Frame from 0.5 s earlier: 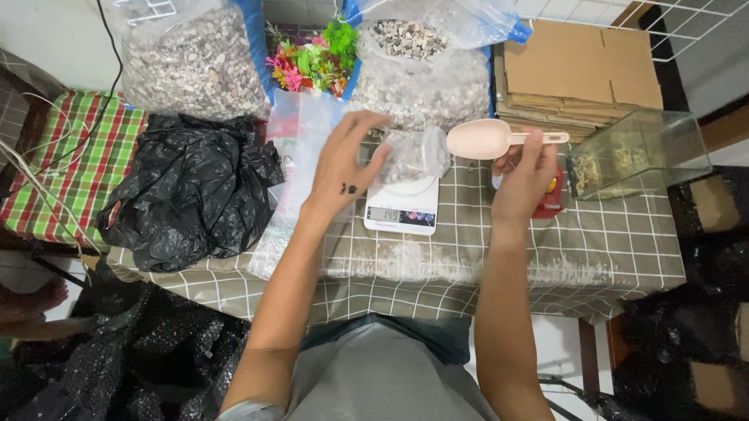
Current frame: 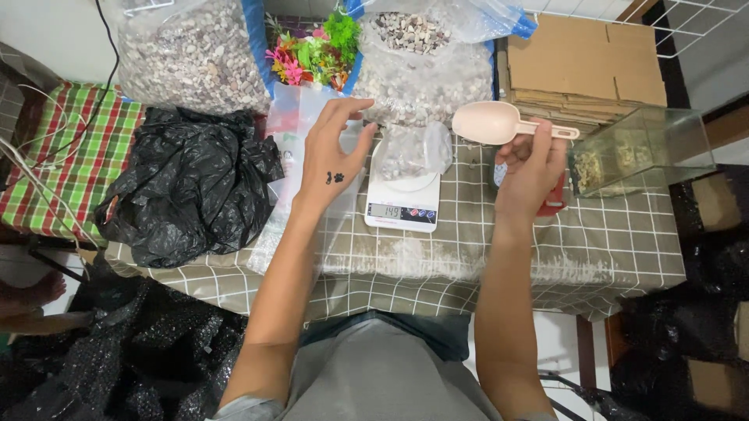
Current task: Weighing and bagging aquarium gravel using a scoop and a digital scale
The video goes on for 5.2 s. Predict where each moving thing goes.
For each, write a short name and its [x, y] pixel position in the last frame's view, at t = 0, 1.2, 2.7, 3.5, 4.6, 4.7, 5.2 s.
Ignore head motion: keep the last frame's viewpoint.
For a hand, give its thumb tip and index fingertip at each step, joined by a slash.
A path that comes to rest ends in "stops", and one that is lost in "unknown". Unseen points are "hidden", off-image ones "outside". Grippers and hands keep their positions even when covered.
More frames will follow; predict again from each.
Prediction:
pale pink plastic scoop: [497, 124] [452, 146] [457, 145] [463, 146] [450, 146] [449, 148] [500, 136]
left hand: [372, 125]/[373, 102] [394, 180]/[401, 153] [401, 171]/[405, 161] [402, 171]/[403, 162] [395, 178]/[398, 156] [395, 178]/[399, 156] [379, 147]/[378, 128]
right hand: [548, 126]/[533, 123] [478, 133]/[462, 136] [486, 134]/[469, 138] [497, 134]/[478, 138] [478, 133]/[463, 139] [475, 133]/[460, 140] [547, 132]/[532, 133]

